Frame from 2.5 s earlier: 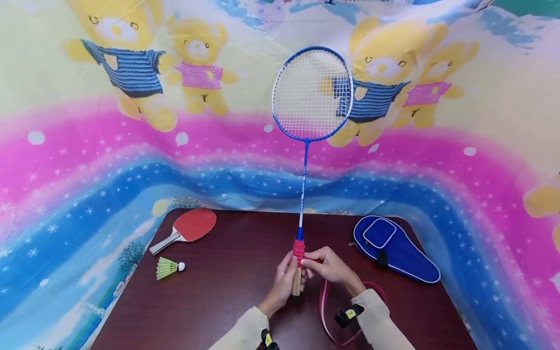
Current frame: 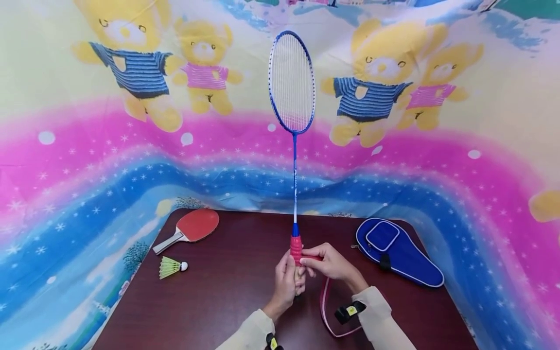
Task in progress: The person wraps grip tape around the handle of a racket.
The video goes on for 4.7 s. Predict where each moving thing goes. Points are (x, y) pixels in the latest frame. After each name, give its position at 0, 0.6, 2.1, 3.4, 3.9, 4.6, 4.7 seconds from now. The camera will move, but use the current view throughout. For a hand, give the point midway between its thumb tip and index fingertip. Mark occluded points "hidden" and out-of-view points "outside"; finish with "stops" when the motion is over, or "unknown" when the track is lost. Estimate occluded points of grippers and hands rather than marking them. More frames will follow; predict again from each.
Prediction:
blue and white badminton racket: (295, 154) (298, 153) (294, 151) (301, 151) (295, 150) (302, 149) (306, 149)

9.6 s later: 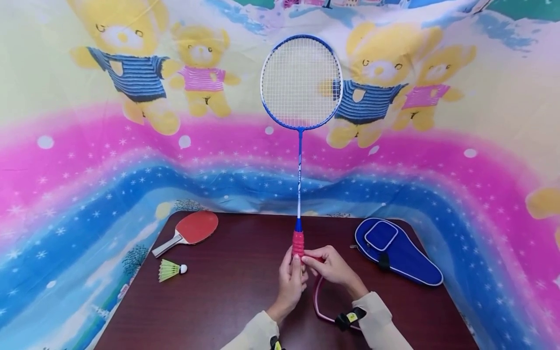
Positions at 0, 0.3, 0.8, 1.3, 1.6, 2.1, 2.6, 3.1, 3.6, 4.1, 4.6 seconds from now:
red grip tape: (316, 297) (316, 296) (315, 296) (317, 296) (317, 295) (326, 297) (328, 297) stops

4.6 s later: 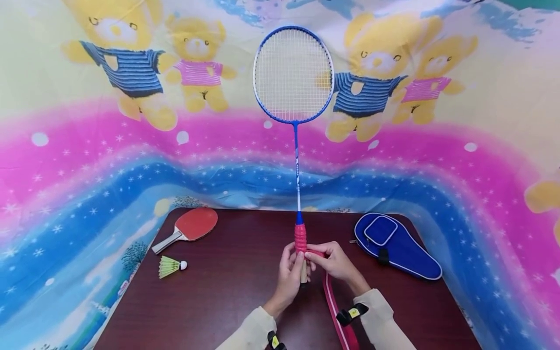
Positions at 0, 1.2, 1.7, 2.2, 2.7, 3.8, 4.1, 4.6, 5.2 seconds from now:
blue and white badminton racket: (297, 145) (299, 155) (304, 154) (296, 159) stops
left hand: (306, 249) (303, 257) (304, 259) (303, 260) stops
right hand: (308, 253) (304, 262) (303, 264) (302, 272) (301, 269) (301, 265) (304, 265) (303, 266) (301, 270)

